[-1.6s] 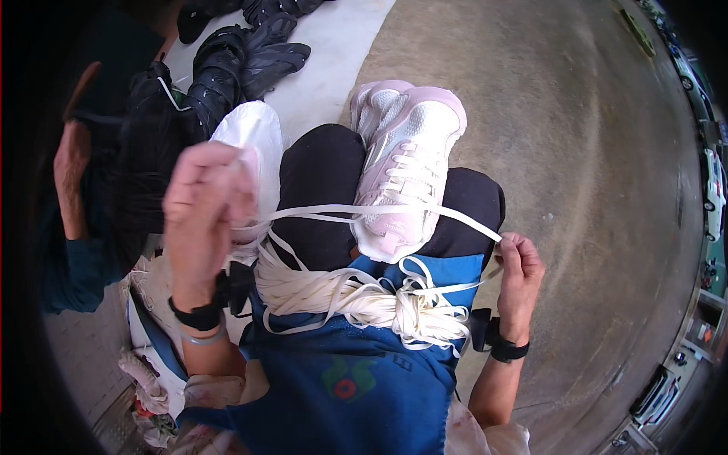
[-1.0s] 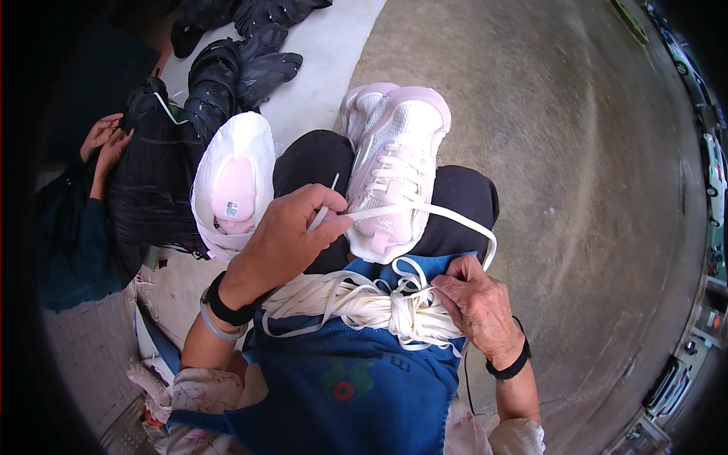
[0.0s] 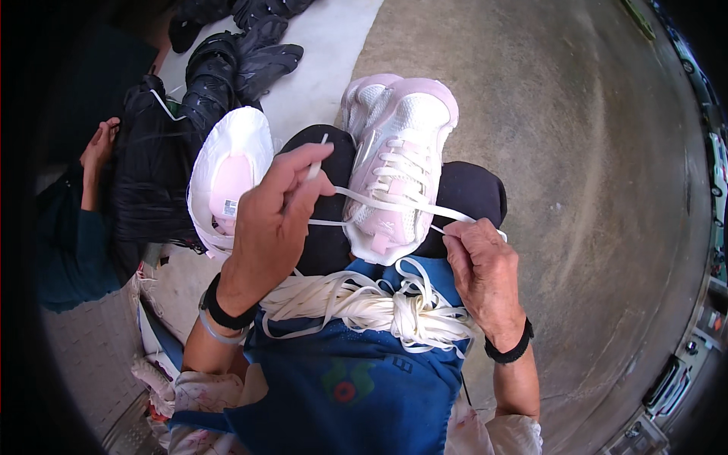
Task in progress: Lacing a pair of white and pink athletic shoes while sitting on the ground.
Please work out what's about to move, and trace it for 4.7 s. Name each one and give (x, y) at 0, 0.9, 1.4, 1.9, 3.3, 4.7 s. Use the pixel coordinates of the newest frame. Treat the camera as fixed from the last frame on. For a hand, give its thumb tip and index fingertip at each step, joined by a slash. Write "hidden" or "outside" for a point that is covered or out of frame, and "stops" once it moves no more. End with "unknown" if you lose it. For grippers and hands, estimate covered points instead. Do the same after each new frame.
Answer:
left hand: (317, 184)/(329, 171) (361, 189)/(359, 182) (360, 195)/(357, 183) (364, 193)/(363, 184) (340, 218)/(343, 209) (356, 194)/(355, 176)
right hand: (451, 243)/(450, 231) (440, 212)/(441, 203) (434, 213)/(435, 202) (429, 210)/(434, 206) (461, 228)/(454, 211) (439, 208)/(447, 207)

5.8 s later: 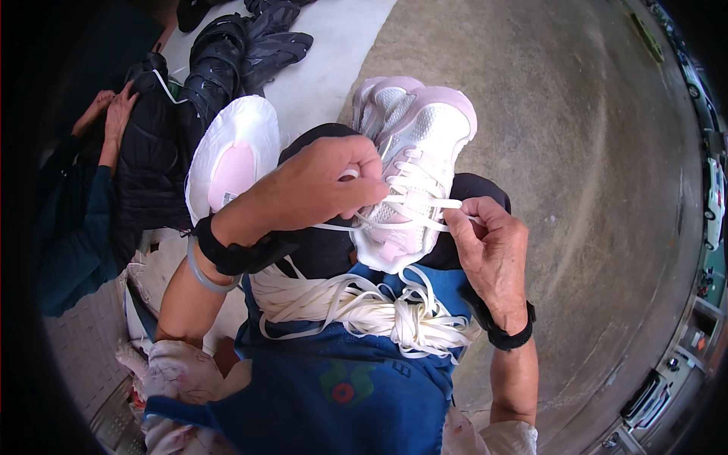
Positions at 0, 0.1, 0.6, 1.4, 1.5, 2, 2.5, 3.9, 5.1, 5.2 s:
left hand: (385, 187)/(368, 185) (387, 189)/(372, 184) (368, 171)/(356, 168) (290, 187)/(283, 180) (289, 166)/(278, 162) (320, 246)/(322, 244) (298, 199)/(309, 195) (358, 199)/(358, 196) (364, 227)/(385, 211) (366, 225)/(385, 210)
right hand: (453, 214)/(459, 219) (449, 213)/(454, 218) (465, 216)/(470, 217) (469, 231)/(471, 228) (469, 234)/(470, 229) (484, 248)/(476, 236) (447, 249)/(448, 236) (450, 241)/(456, 231) (434, 250)/(442, 229) (433, 249)/(441, 228)

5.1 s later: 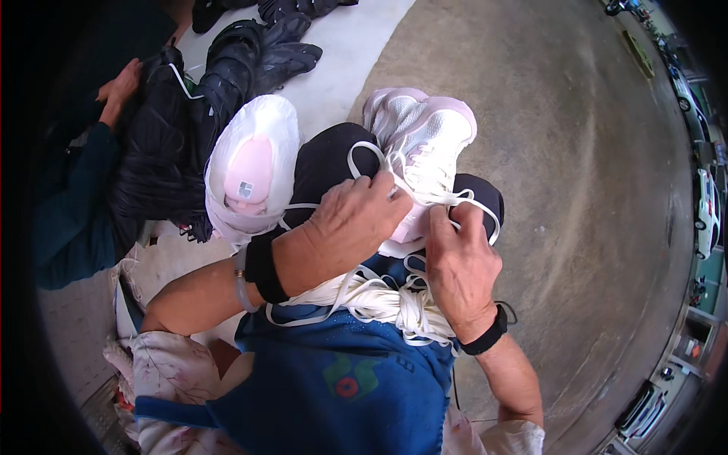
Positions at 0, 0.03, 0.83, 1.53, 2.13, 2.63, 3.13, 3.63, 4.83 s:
white and pink shoe upper: (427, 168) (427, 168) (414, 188) (422, 168) (421, 163) (422, 172) stops
white shoelace: (421, 196) (422, 196) (417, 185) (407, 181) (403, 179) (405, 175) (405, 185) (395, 176) (408, 186)
left hand: (375, 214)/(394, 200) (377, 213)/(395, 200) (437, 133)/(429, 128) (381, 179)/(373, 164) (385, 172)/(379, 167) (391, 147)/(382, 147) (283, 441)/(342, 429) unknown
right hand: (437, 238)/(445, 218) (437, 237)/(444, 217) (460, 137)/(447, 142) (414, 201)/(437, 196) (423, 180)/(431, 184) (433, 166)/(441, 167) (424, 213)/(438, 192) (416, 195)/(433, 194) (445, 214)/(449, 207)

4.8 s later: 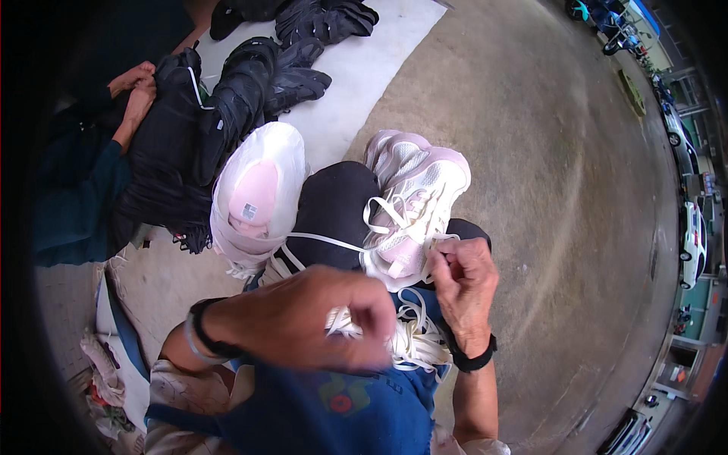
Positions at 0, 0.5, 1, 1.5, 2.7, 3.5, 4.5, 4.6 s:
white and pink shoe upper: (416, 214) (416, 204) (414, 214) (413, 216) (405, 219) (403, 217) (394, 214) (386, 203)
white shoelace: (406, 227) (417, 228) (432, 241) (429, 248) (384, 222) (375, 220) (300, 183) (300, 183)
left hand: (372, 365)/(380, 346) (381, 286)/(378, 273) (387, 305)/(391, 283) (384, 289)/(388, 280) (374, 298)/(383, 284) (382, 295)/(386, 282) (356, 281)/(353, 266) (340, 265)/(340, 252)
right hand: (438, 254)/(442, 248) (417, 237)/(426, 233) (460, 230)/(457, 232) (456, 256)/(452, 260) (430, 226)/(431, 233) (424, 215)/(428, 218) (425, 236)/(436, 216) (412, 237)/(433, 214)

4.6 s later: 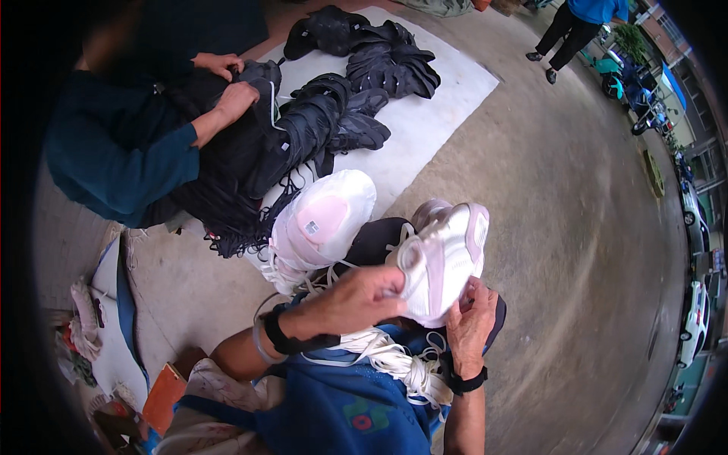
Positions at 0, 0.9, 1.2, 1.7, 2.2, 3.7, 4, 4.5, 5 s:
white and pink shoe upper: (441, 264) (426, 245) (412, 219) (338, 198) (353, 205) (360, 208) (364, 213) (350, 217) (338, 228)
stack of unlaced white and pink shoe uppers: (428, 214) (451, 259) (445, 261) (450, 256) (447, 260) (440, 248) stops
left hand: (400, 306)/(400, 295) (409, 321)/(414, 305) (400, 273)/(399, 260) (328, 233)/(325, 216) (325, 229)/(329, 223) (330, 181)/(330, 173) (334, 194)/(335, 190) (297, 243)/(295, 221) (292, 257)/(289, 231)
right hand: (451, 295)/(471, 280) (443, 290)/(462, 279) (443, 288)/(463, 278) (455, 285)/(471, 275) (451, 288)/(468, 278) (324, 246)/(345, 250) (348, 233)/(350, 233) (344, 234)/(349, 239) (309, 261)/(321, 261)

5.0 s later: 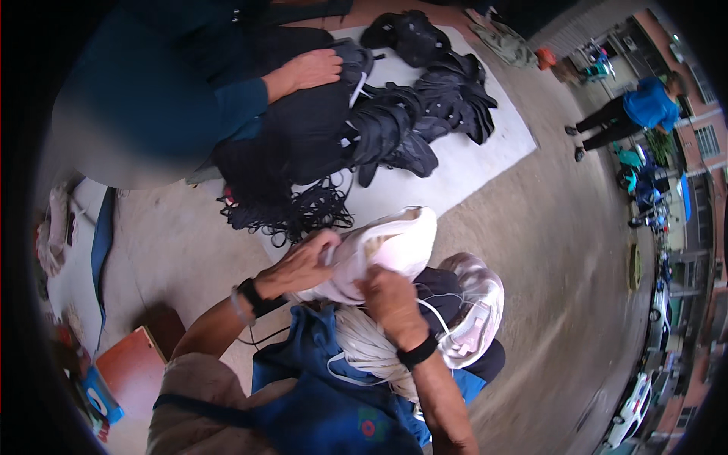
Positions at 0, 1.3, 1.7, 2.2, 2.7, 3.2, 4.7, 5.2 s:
white and pink shoe upper: (384, 253) (399, 246) stops
white shoelace: hidden hidden hidden hidden hidden hidden (508, 417) (549, 453)
left hand: (332, 268)/(337, 241) (425, 342)/(419, 333) (433, 334)/(456, 314) (437, 338)/(464, 331) (431, 339)/(455, 321) (425, 336)/(454, 321) (417, 402)/(427, 389) (422, 410)/(433, 399)
right hand: (356, 282)/(367, 284) (485, 326)/(486, 324) (477, 332)/(486, 334) (472, 327)/(479, 329) (459, 334)/(471, 333) (452, 335)/(469, 330) (528, 424)/(525, 422) outside

